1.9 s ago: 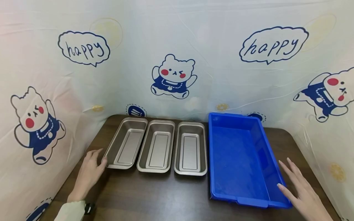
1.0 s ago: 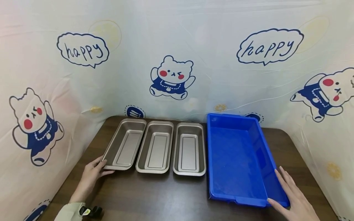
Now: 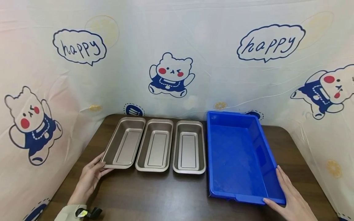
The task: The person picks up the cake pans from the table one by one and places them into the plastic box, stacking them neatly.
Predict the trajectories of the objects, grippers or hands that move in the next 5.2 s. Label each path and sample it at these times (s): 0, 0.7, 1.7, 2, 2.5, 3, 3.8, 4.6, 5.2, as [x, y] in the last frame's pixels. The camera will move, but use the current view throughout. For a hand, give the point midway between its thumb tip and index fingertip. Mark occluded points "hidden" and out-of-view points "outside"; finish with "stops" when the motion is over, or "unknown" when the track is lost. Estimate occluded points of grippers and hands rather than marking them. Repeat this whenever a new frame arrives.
metal loaf cake pan: [124, 142] [119, 134] [154, 128] [166, 128] [188, 130] [214, 137] [241, 141] [244, 143] [244, 145]
left hand: [100, 156] [94, 150] [126, 143] [139, 143] [162, 145] [190, 148] [221, 150] [227, 153] [228, 157]

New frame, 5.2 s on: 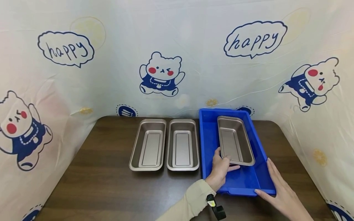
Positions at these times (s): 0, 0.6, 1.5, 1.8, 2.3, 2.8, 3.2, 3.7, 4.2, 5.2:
metal loaf cake pan: [148, 144] [148, 144] [148, 144] [148, 144] [148, 144] [148, 144] [148, 144] [148, 145] [147, 135] [177, 128]
left hand: [220, 153] [219, 158] [184, 155] [157, 153] [125, 159] [123, 161] [128, 159] [128, 159] [127, 150] [157, 142]

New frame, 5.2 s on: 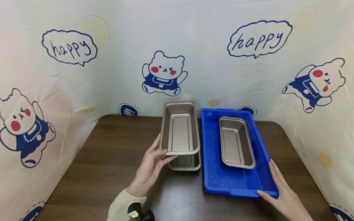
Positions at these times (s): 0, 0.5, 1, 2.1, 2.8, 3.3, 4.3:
metal loaf cake pan: [180, 128] [199, 127] [218, 126] [241, 137] [241, 138] stops
left hand: [159, 141] [178, 141] [198, 138] [222, 146] [225, 146] [224, 146] [222, 148]

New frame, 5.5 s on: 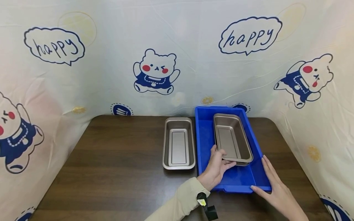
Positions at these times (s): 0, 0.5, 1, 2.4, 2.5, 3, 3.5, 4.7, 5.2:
left hand: [215, 150] [216, 153] [215, 153] [169, 135] [165, 137] [149, 146] [151, 153] [161, 156] [161, 156]

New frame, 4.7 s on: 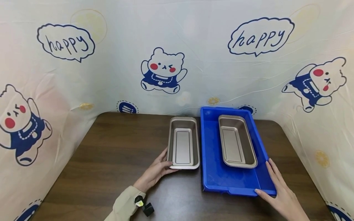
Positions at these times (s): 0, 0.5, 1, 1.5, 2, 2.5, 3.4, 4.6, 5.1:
metal loaf cake pan: [184, 142] [185, 143] [180, 138] [183, 134] [193, 131] [205, 129] [223, 133] [239, 138] [242, 141]
left hand: [166, 155] [166, 155] [161, 150] [163, 147] [172, 143] [184, 141] [203, 143] [220, 148] [222, 149]

